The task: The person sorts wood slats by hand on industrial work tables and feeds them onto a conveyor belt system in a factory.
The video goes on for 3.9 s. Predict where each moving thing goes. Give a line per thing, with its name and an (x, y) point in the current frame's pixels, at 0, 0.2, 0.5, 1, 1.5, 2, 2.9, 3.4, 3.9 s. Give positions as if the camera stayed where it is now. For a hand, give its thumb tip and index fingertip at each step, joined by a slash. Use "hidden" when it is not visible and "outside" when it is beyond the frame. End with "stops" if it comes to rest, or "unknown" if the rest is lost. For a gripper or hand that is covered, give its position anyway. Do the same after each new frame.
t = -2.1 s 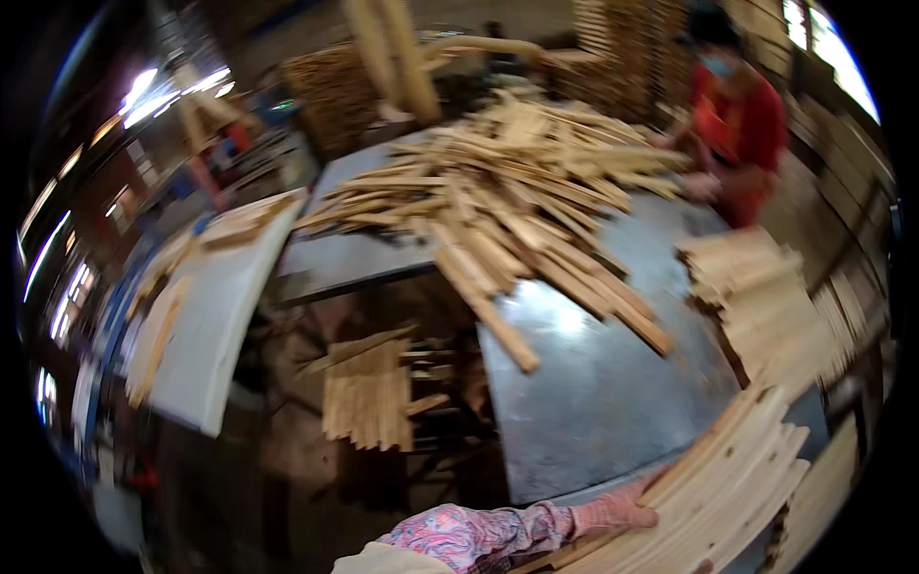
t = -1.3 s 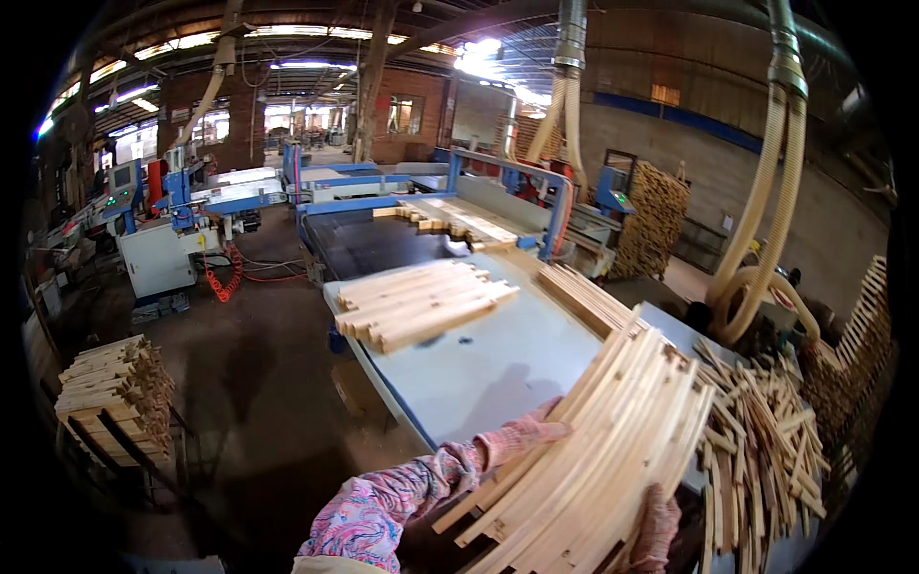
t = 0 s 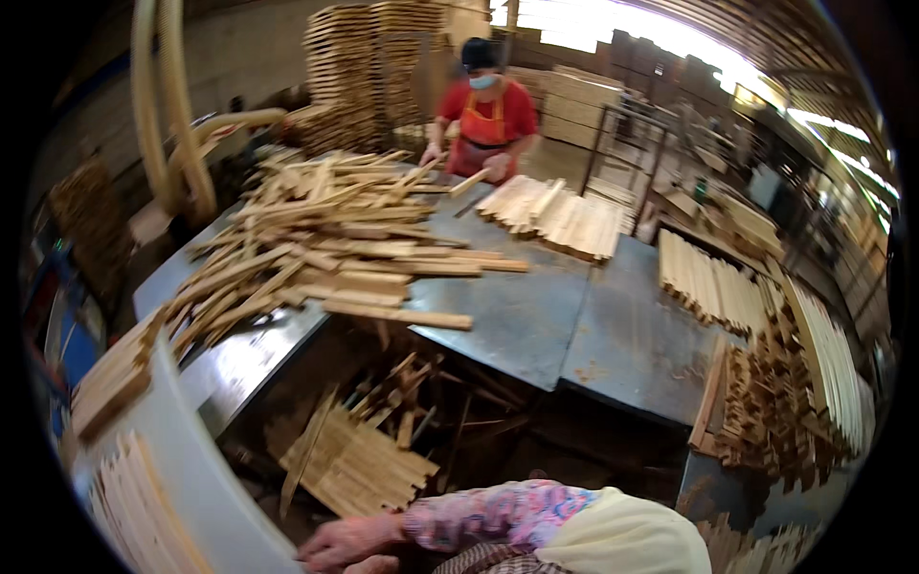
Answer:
bundle of wood slats with a darker edge: (582, 225) (582, 225) (582, 225) (582, 225) (583, 225) (592, 245) (605, 310) (500, 291) hidden
left hand: outside/(380, 566) (511, 476)/(507, 451) (596, 363)/(586, 365) (575, 276)/(561, 280) (541, 240)/(535, 243) (571, 236)/(556, 232) (591, 334)/(562, 330) (548, 383)/(463, 370) unknown
right hand: (322, 573)/(303, 565) (503, 476)/(493, 476) (622, 409)/(616, 414) (647, 386)/(638, 402) (629, 260)/(624, 268) (622, 245)/(631, 254) (631, 322)/(629, 329) (583, 302)/(571, 304) (295, 494)/(288, 472)

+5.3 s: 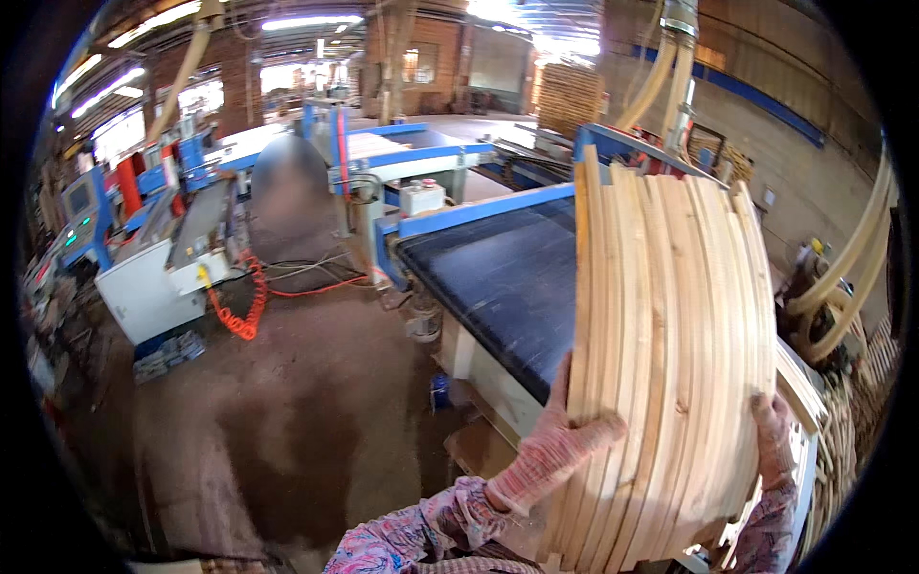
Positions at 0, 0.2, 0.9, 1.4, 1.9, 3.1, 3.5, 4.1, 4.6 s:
bundle of wood slats with a darker edge: (668, 366) (631, 357) (563, 340) (503, 259) (504, 250) stops
wide bundle of knotty wood slats: (702, 447) (702, 447) (702, 447) (702, 447) (702, 447) (708, 448) (667, 401) (585, 318) (577, 310)
left hand: (621, 420)/(568, 352) (594, 351)/(563, 317) (519, 294)/(505, 284) (458, 231)/(456, 210) (512, 299)/(534, 289) (657, 430)/(659, 395) (609, 382)/(606, 350) (542, 310)/(541, 286) (689, 451)/(688, 440)
right hand: (758, 395)/(746, 394) (716, 365)/(704, 378) (604, 343)/(614, 359) (530, 269)/(538, 280) (594, 319)/(618, 320) (743, 481)/(738, 499) (711, 428)/(707, 445) (642, 331)/(652, 343) unknown

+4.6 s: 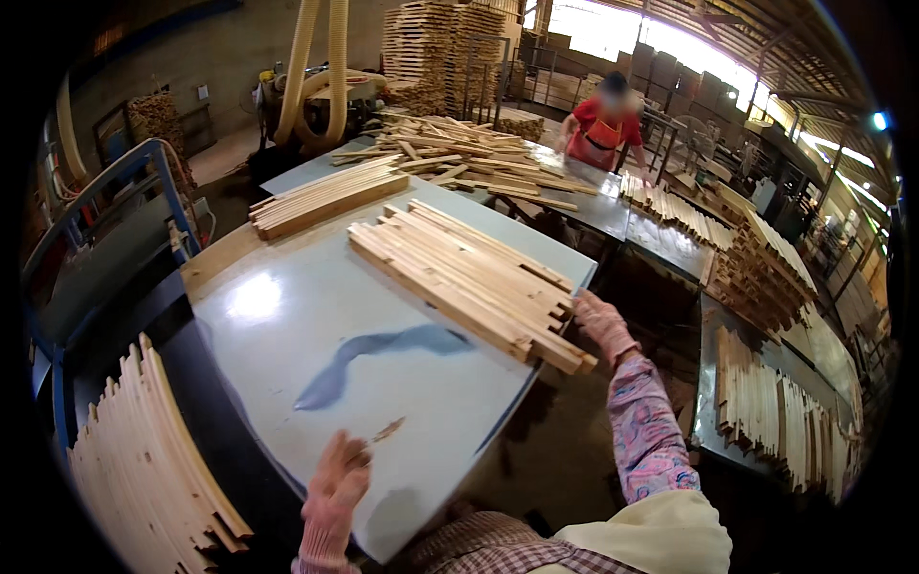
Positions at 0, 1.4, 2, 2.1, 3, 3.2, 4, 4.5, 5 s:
bundle of pale wood slats: (459, 287) (277, 375) (187, 425) (180, 428) (105, 487) stops
left hand: (358, 471)/(338, 437) (355, 462)/(308, 434) outside/(180, 570) outside/(170, 573) unknown
right hand: (570, 302)/(580, 292) (321, 367)/(332, 365) (223, 409)/(231, 380) (221, 421)/(225, 395) (300, 373)/(295, 373) (332, 372)/(324, 371) (467, 486)/(452, 481) (642, 552)/(634, 561) (603, 522)/(598, 525)

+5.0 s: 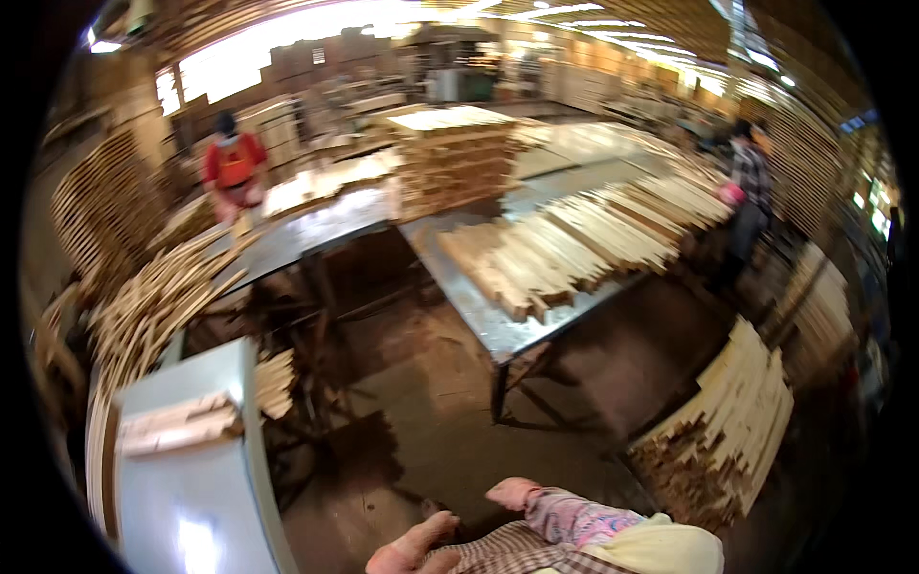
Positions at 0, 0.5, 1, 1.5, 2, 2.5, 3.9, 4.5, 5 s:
wide bundle of uneven pale slats: (503, 268) (503, 268) (503, 268) (523, 275) (512, 276) (488, 290) (250, 382) (213, 549) (205, 557)
narrow bunch of wood slats: (179, 425) (179, 425) (179, 425) (179, 425) (179, 425) (179, 425) (179, 425) (179, 425) (156, 438)
left hand: (449, 552)/(443, 517) (444, 375)/(448, 363) (508, 305)/(489, 304) (493, 290)/(473, 293) (471, 280)/(438, 276) (456, 296)/(454, 307) (289, 475)/(256, 476) outside unknown
right hand: (500, 495)/(502, 497) (511, 440)/(513, 444) (611, 299)/(617, 301) (606, 282)/(611, 285) (565, 274)/(576, 280) (542, 285)/(550, 286) (301, 299)/(301, 305) (173, 485)/(195, 472) (173, 429)/(171, 411)

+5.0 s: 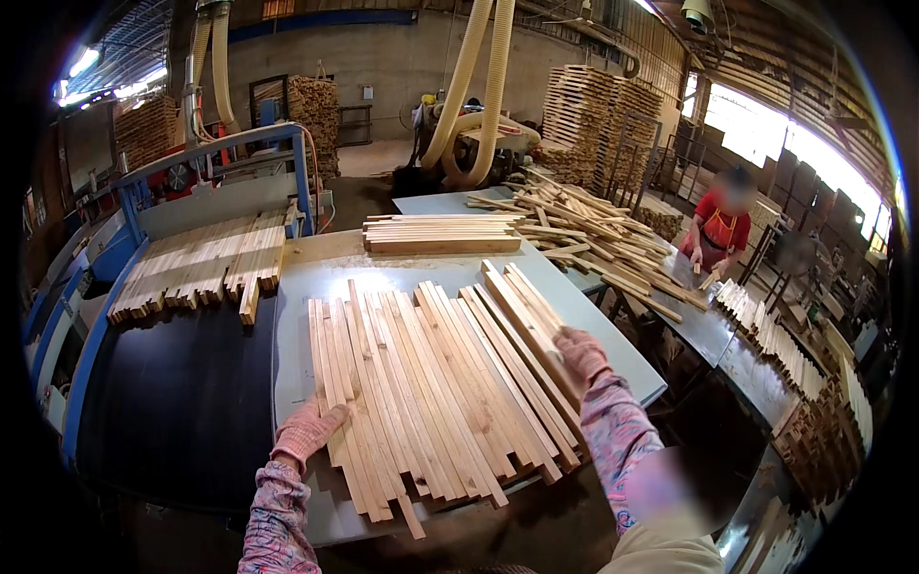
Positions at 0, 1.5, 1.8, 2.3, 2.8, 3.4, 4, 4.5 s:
left hand: (341, 408)/(324, 393) outside outside unknown

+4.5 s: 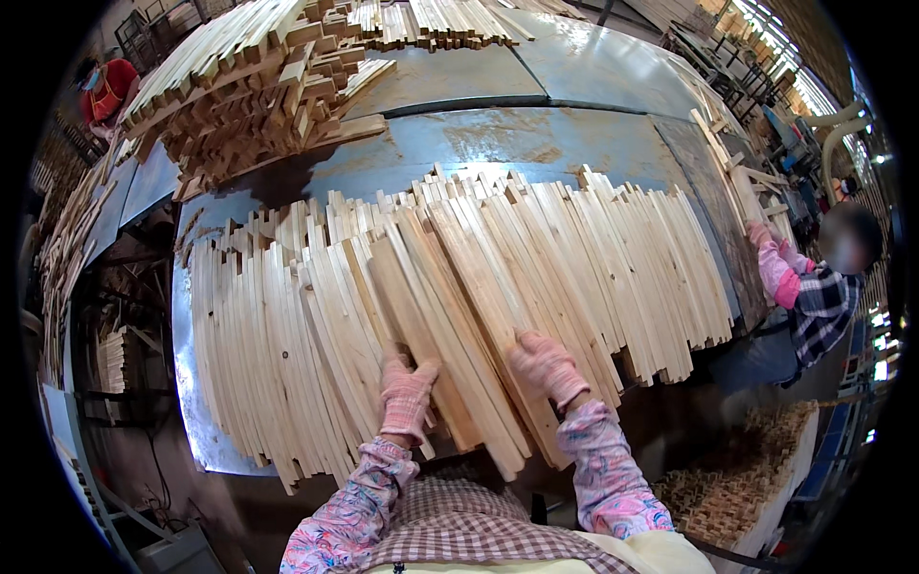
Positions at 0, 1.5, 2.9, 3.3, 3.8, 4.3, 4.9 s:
handful of tan wood slats: (448, 344) (463, 331) (494, 307) (479, 325) (489, 320) (515, 300) (502, 293)
single tan wood slat: hidden hidden hidden hidden (436, 327) (423, 338) (407, 342)
left hand: (431, 362)/(403, 345) (450, 344)/(411, 326) (470, 351)/(418, 302) (435, 343)/(405, 314) (444, 344)/(415, 332) (434, 359)/(418, 349) (419, 367)/(404, 355)
right hand: (505, 351)/(514, 331) (478, 361)/(496, 309) (505, 356)/(517, 300) (493, 341)/(519, 303) (484, 339)/(506, 307) (493, 332)/(506, 311) (454, 378)/(468, 321)

